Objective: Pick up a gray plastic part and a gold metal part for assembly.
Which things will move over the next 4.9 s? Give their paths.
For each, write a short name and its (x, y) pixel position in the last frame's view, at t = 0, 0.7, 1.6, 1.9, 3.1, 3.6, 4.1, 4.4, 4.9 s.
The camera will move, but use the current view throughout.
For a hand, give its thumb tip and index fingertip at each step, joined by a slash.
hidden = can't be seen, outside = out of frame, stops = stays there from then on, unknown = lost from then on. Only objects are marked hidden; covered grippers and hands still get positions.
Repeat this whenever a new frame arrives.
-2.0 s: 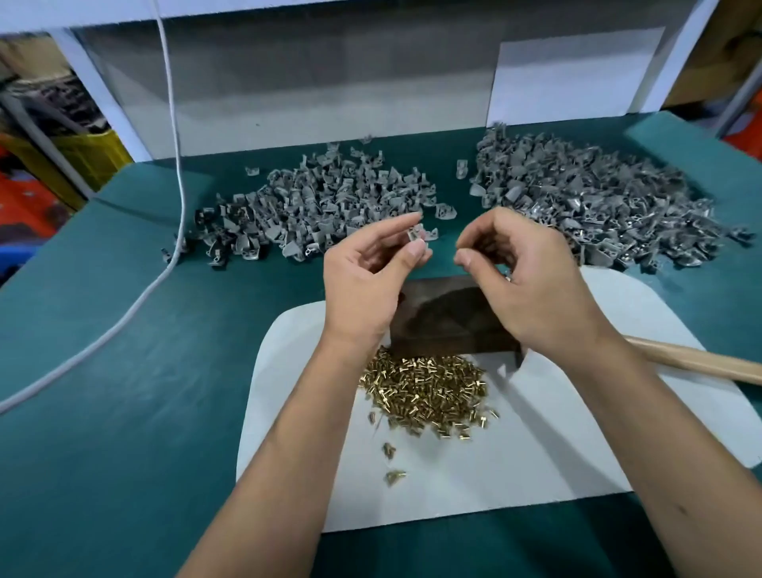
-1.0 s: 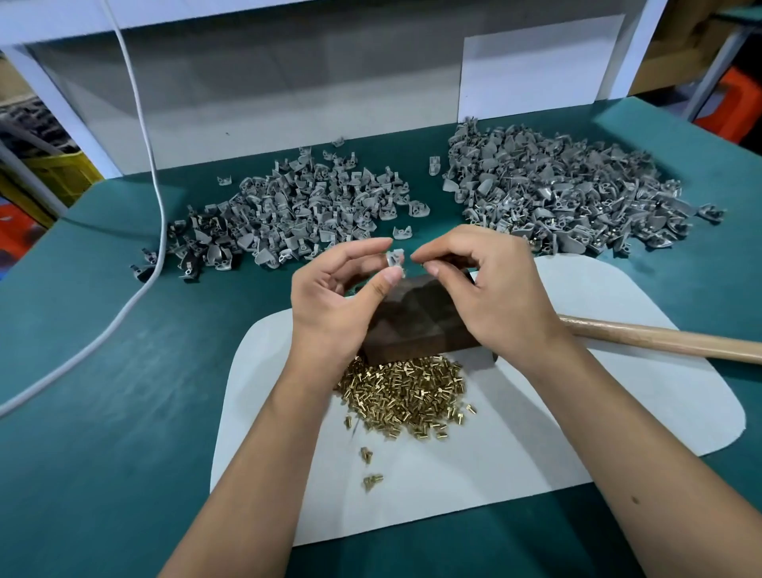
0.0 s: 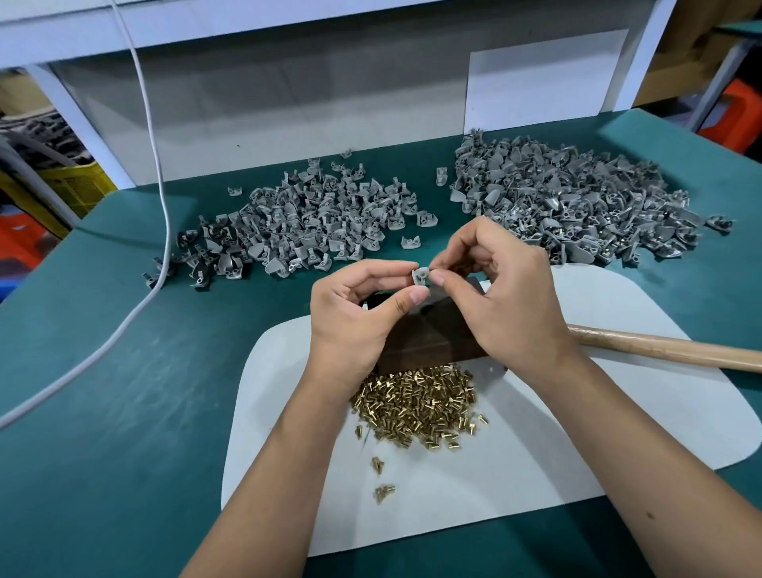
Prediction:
hammer with wooden handle: (629, 342) (629, 342) (629, 342) (629, 342) (629, 342) (629, 342) (632, 344) (520, 308) (475, 237)
small gray plastic part: (420, 277) (414, 275) (410, 262) (414, 261) (420, 268) (425, 275) (437, 284) (440, 308) (431, 299)
left hand: (424, 292)/(415, 267) (423, 291)/(408, 267) (419, 276)/(404, 253) (420, 275)/(409, 254) (424, 289)/(415, 277) (422, 293)/(419, 282) (426, 289)/(428, 285) (426, 302)/(430, 302) (418, 306)/(417, 303)
right hand: (432, 268)/(448, 259) (433, 274)/(444, 274) (430, 268)/(436, 253) (433, 260)/(431, 257) (437, 267)/(432, 268) (437, 272)/(429, 274) (516, 304)/(526, 307) (535, 308)/(549, 315) (477, 251)/(498, 281)

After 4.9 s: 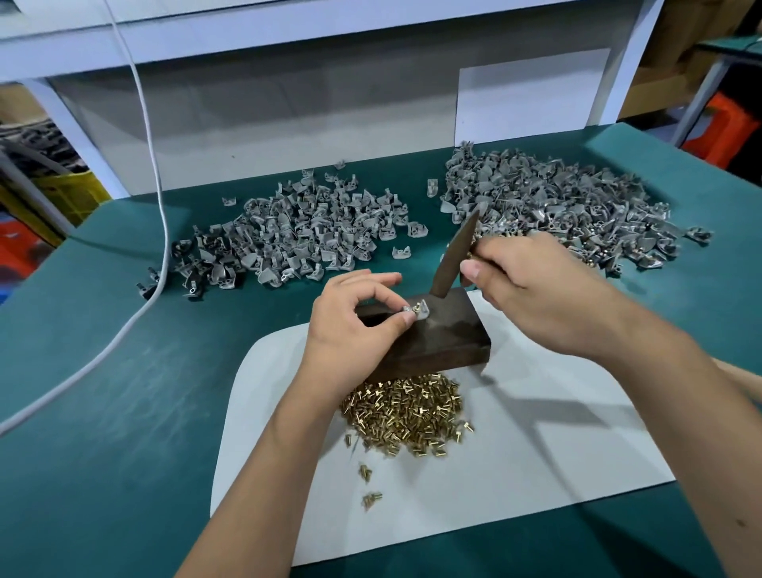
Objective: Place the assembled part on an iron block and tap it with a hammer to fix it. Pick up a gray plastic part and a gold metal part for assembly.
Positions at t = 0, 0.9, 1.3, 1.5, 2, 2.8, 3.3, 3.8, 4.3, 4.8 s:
hammer with wooden handle: (456, 253) (417, 275) (423, 273) (420, 271) (426, 241) (495, 345) (605, 351) stops
small gray plastic part: (401, 253) (401, 253) (401, 253) (401, 253) (401, 253) (401, 253) (401, 253) (401, 253) (346, 264) (297, 274)
left hand: (407, 316)/(406, 314) (413, 320)/(409, 316) (412, 322)/(411, 319) (411, 319)/(410, 317) (413, 318)/(410, 315) (406, 308)/(412, 309) (407, 300)/(412, 308) (323, 264)/(342, 278) (323, 270)/(324, 264) (288, 286)/(289, 270)
right hand: (463, 264)/(483, 293) (424, 268)/(440, 281) (431, 275)/(450, 290) (432, 260)/(444, 279) (436, 242)/(454, 257) (510, 343)/(527, 340) (404, 306)/(409, 302) (425, 248)/(474, 253) (370, 260)/(364, 248) (311, 370)/(299, 351)

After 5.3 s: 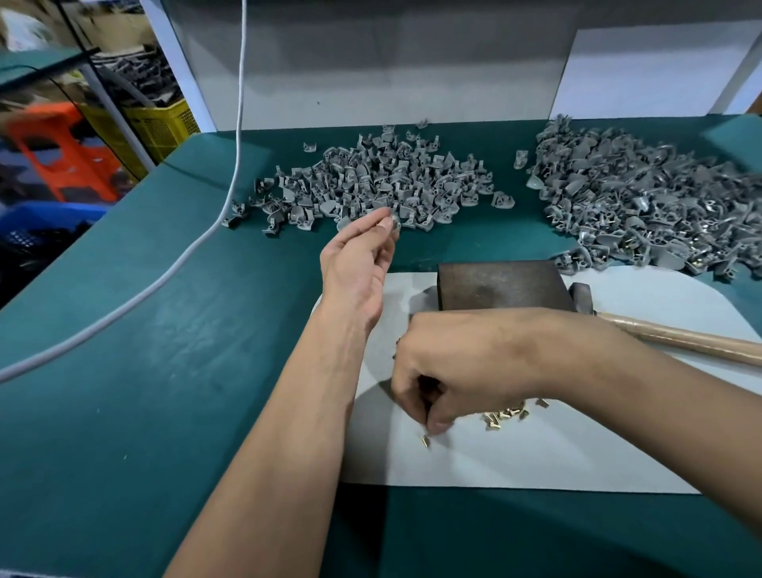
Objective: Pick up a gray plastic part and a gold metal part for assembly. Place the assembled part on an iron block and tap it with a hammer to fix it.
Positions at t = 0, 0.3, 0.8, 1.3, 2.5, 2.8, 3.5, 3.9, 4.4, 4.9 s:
hammer with wooden handle: (673, 337) (673, 337) (673, 337) (673, 337) (673, 337) (673, 337) (673, 337) (673, 337) (673, 337) (603, 294)
small gray plastic part: (393, 220) (394, 223) (460, 231) (497, 256) (499, 253) (498, 255) (496, 253) (492, 253) (506, 278) (498, 280)
left hand: (392, 234)/(390, 220) (386, 220)/(392, 207) (466, 248)/(464, 213) (498, 271)/(501, 246) (505, 277)/(509, 242) (510, 276)/(507, 245) (506, 273)/(506, 246) (508, 275)/(502, 251) (500, 281)/(501, 271) (491, 287)/(491, 281)
right hand: (435, 426)/(431, 420) (436, 381)/(435, 383) (517, 264)/(511, 257) (518, 258)/(538, 234) (518, 251)/(532, 234) (519, 253)/(521, 242) (522, 252)/(518, 249) (519, 252)/(515, 251) (532, 258)/(531, 261) (609, 309)/(621, 308)

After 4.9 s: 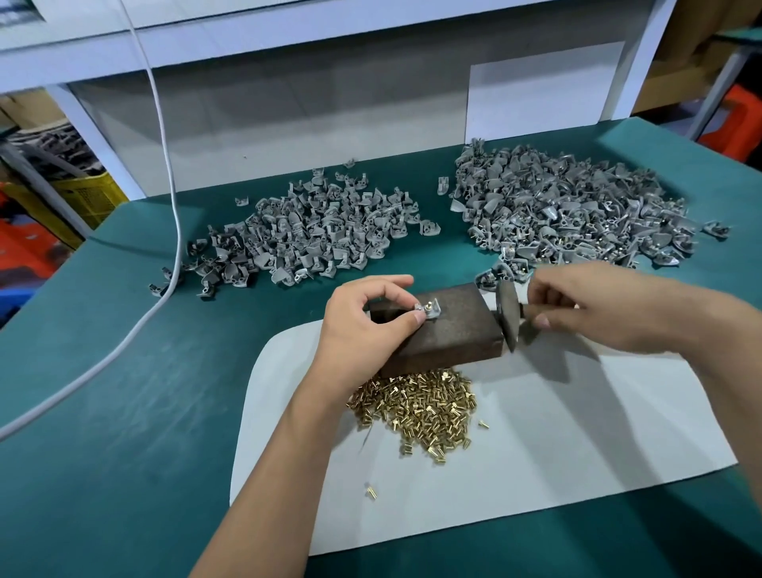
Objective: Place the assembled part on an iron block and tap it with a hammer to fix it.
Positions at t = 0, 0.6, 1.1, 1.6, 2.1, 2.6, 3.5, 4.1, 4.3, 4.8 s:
hammer with wooden handle: (512, 313) (440, 267) (436, 231) (425, 269) (430, 271) (444, 221) (512, 340) (671, 343) stops
small gray plastic part: (430, 309) (429, 310) (430, 309) (430, 311) (431, 309) (429, 306) (429, 304) (429, 306) (430, 290) (437, 280)
left hand: (421, 318)/(418, 314) (421, 319)/(420, 310) (423, 316)/(422, 308) (421, 315)/(420, 309) (423, 314)/(422, 305) (421, 315)/(420, 307) (419, 305)/(423, 309) (415, 299)/(421, 306) (402, 288)/(410, 299) (386, 275)/(393, 284)
right hand: (532, 319)/(540, 318) (447, 270)/(461, 287) (443, 241)/(452, 255) (430, 271)/(452, 285) (435, 268)/(452, 285) (449, 229)/(457, 251) (522, 340)/(538, 334) (417, 313)/(429, 304) (418, 304)/(457, 307) (428, 295)/(468, 295)

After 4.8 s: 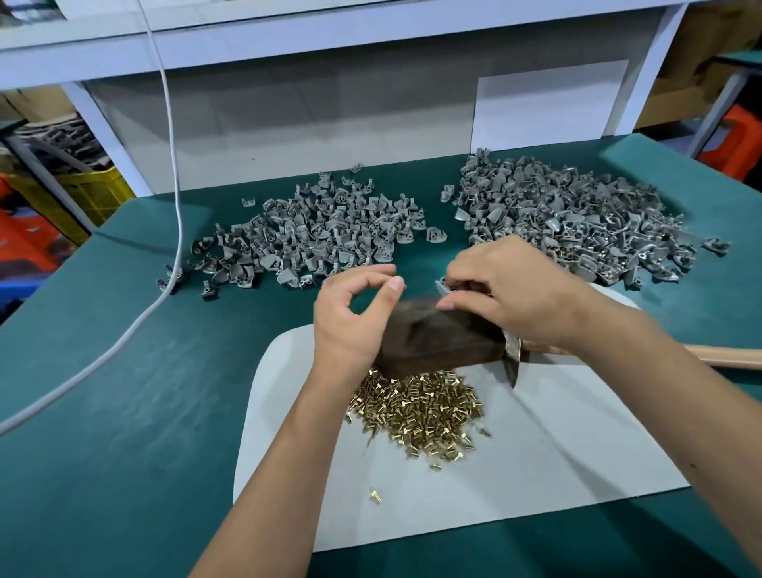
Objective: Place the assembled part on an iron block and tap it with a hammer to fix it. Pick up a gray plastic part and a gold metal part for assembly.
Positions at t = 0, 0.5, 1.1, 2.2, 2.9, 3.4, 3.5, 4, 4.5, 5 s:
hammer with wooden handle: (542, 347) (542, 347) (501, 232) (432, 275) (518, 349) (623, 356) stops
small gray plastic part: (443, 286) (432, 314) (430, 314) (430, 317) (431, 315) (488, 278) hidden hidden hidden hidden
small gray plastic part: (436, 235) (436, 235) (436, 235) (436, 235) (436, 235) (436, 235) (436, 235) (427, 231) (395, 264) (319, 270)
left hand: (393, 280)/(399, 288) (423, 313)/(419, 314) (419, 318)/(416, 318) (420, 319)/(420, 314) (418, 313)/(420, 318) (357, 272)/(371, 285) (338, 269)/(357, 281) (333, 270)/(355, 280) (338, 272)/(348, 282) (323, 277)/(314, 265)
right hand: (434, 301)/(473, 302) (464, 313)/(479, 301) (509, 238)/(521, 268) (436, 270)/(454, 278) (515, 309)/(513, 304) (478, 286)/(486, 276) (502, 278)/(510, 263) (444, 236)/(433, 226) (394, 258)/(394, 255) (325, 280)/(329, 275)

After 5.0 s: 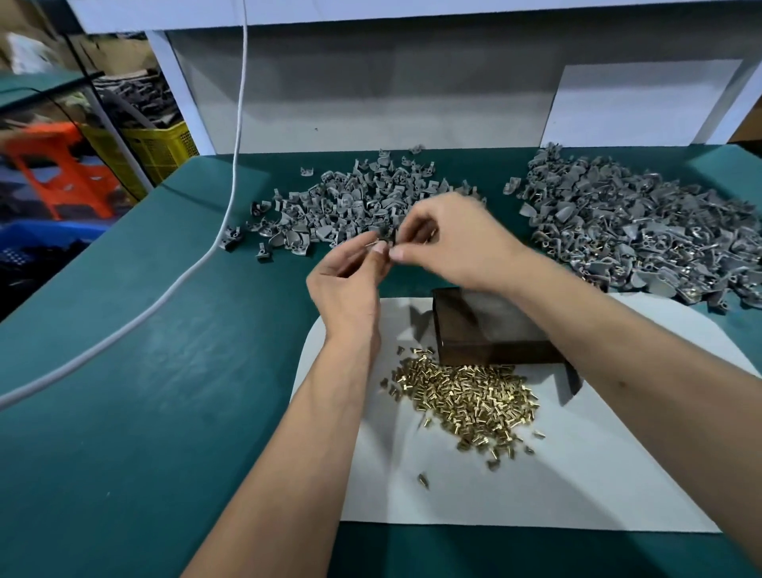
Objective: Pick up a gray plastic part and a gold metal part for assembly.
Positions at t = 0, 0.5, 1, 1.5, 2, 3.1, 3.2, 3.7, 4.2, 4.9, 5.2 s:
small gray plastic part: (387, 244) (374, 246) (460, 257) (502, 272) (501, 280) (502, 278) (502, 276) (504, 273) (498, 287) (509, 283) (516, 309)
left hand: (384, 253)/(377, 240) (367, 252)/(367, 242) (449, 263)/(454, 233) (487, 278)/(494, 262) (485, 288)/(491, 272) (504, 295)/(494, 269) (502, 290)/(493, 271) (499, 296)/(493, 258) (501, 304)/(493, 275) (501, 293)/(500, 271) (495, 307)/(495, 298)
right hand: (390, 256)/(394, 252) (403, 324)/(393, 336) (511, 275)/(511, 262) (511, 276)/(523, 255) (518, 279)/(516, 269) (518, 278)/(517, 273) (519, 275)/(517, 273) (513, 275)/(513, 276) (509, 284)/(507, 285) (520, 282)/(518, 286) (578, 322)/(584, 326)

